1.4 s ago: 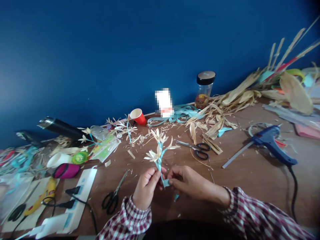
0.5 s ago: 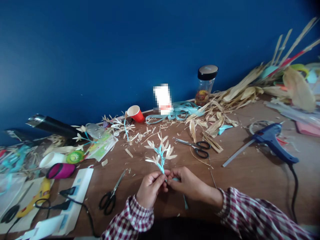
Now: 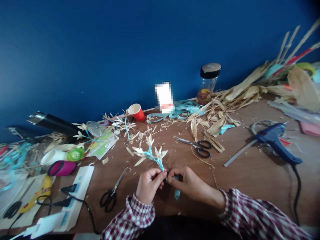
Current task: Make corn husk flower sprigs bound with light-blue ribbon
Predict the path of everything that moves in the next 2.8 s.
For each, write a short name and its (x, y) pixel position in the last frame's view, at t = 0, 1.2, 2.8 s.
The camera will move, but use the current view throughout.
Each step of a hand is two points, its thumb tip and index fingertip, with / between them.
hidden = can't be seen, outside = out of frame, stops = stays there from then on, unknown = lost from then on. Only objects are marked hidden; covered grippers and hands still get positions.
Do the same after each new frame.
corn husk flower sprig with trailing light-blue ribbon: (154, 158) (147, 154) (150, 156)
blue hot glue gun: (275, 138) (275, 138) (253, 151)
left hand: (167, 172)/(167, 175) (163, 168)/(161, 166) (164, 165)/(162, 166)
right hand: (169, 179)/(169, 186) (191, 160)/(191, 164) (244, 165)/(238, 174)

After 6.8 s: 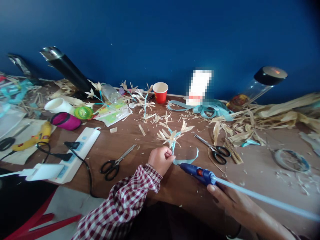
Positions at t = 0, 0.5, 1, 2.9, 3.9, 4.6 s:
corn husk flower sprig with trailing light-blue ribbon: (173, 140) (173, 140) (173, 140) (172, 139) (165, 138) (169, 139)
blue hot glue gun: (201, 175) (199, 176) (196, 170) (268, 161) (272, 165) (272, 165)
left hand: (174, 157)/(172, 158) (174, 156)/(172, 157) (174, 156)/(172, 157) (175, 156)/(173, 157) (176, 154)/(174, 154) (181, 153)/(176, 156)
right hand: (210, 187)/(206, 184) (208, 189)/(203, 182) (203, 181)/(199, 181) (258, 165)/(254, 158) (187, 158)/(185, 158) (190, 160)/(186, 162)

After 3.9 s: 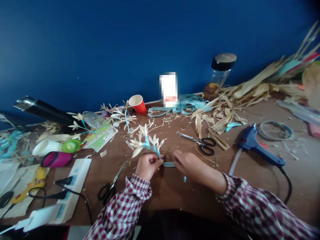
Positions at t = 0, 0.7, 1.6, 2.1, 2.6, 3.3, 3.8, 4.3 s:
corn husk flower sprig with trailing light-blue ribbon: (150, 147) (153, 147) (158, 142) (159, 143) (156, 141) (155, 144) (147, 151) (150, 149)
left hand: (164, 160)/(163, 160) (168, 157)/(165, 161) (172, 155)/(165, 161) (175, 157)/(166, 160) (175, 155)/(165, 158) (172, 155)/(168, 157) (172, 158)/(168, 158) (172, 160)/(168, 160)
right hand: (176, 160)/(174, 161) (178, 161)/(175, 165) (177, 157)/(175, 160) (177, 168)/(173, 166) (176, 164)/(173, 164) (177, 165)/(175, 167) (176, 164)/(175, 165) (176, 161)/(173, 165)

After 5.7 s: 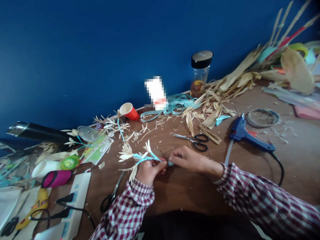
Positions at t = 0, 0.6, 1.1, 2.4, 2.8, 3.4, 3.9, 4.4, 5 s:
corn husk flower sprig with trailing light-blue ribbon: (142, 158) (146, 150) (146, 148) (153, 142) (152, 143) (148, 148) (152, 144) stops
left hand: (168, 162)/(165, 162) (169, 157)/(166, 161) (168, 158)/(163, 162) (167, 153)/(166, 156) (167, 154)/(167, 157) (167, 156)/(165, 158) (168, 156)/(167, 156) stops
right hand: (170, 159)/(174, 167) (174, 163)/(172, 162) (171, 161)/(170, 164) (172, 160)/(171, 162) stops

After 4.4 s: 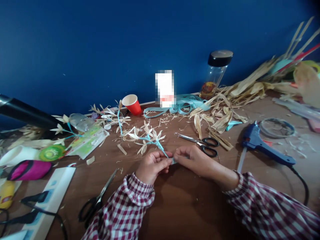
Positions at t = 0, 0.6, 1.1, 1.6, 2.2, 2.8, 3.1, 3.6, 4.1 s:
left hand: (174, 159)/(172, 156) (173, 158)/(171, 155) (173, 156)/(170, 154) (163, 170)/(160, 168) (152, 176)/(154, 170) (150, 173)/(152, 169) (150, 173)/(150, 168) (140, 175)/(141, 169) (183, 171)/(183, 163)
right hand: (174, 157)/(176, 164) (175, 158)/(177, 165) (173, 163)/(173, 167) (183, 165)/(182, 165) (184, 175)/(182, 175) (155, 177)/(152, 173) (155, 171)/(157, 174) (186, 157)/(188, 161) (197, 160)/(191, 162)

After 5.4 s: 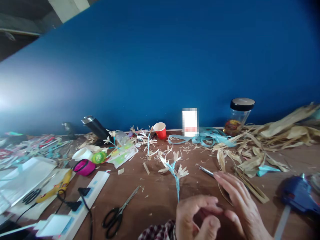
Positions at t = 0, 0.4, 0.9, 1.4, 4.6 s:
corn husk flower sprig with blue-wrapped stem: (147, 140) (147, 140) (144, 136) (137, 105) hidden
right hand: (221, 209)/(215, 177) (216, 197)/(213, 179) (215, 197)/(212, 179) (214, 196)/(211, 179) (210, 197)/(205, 185)

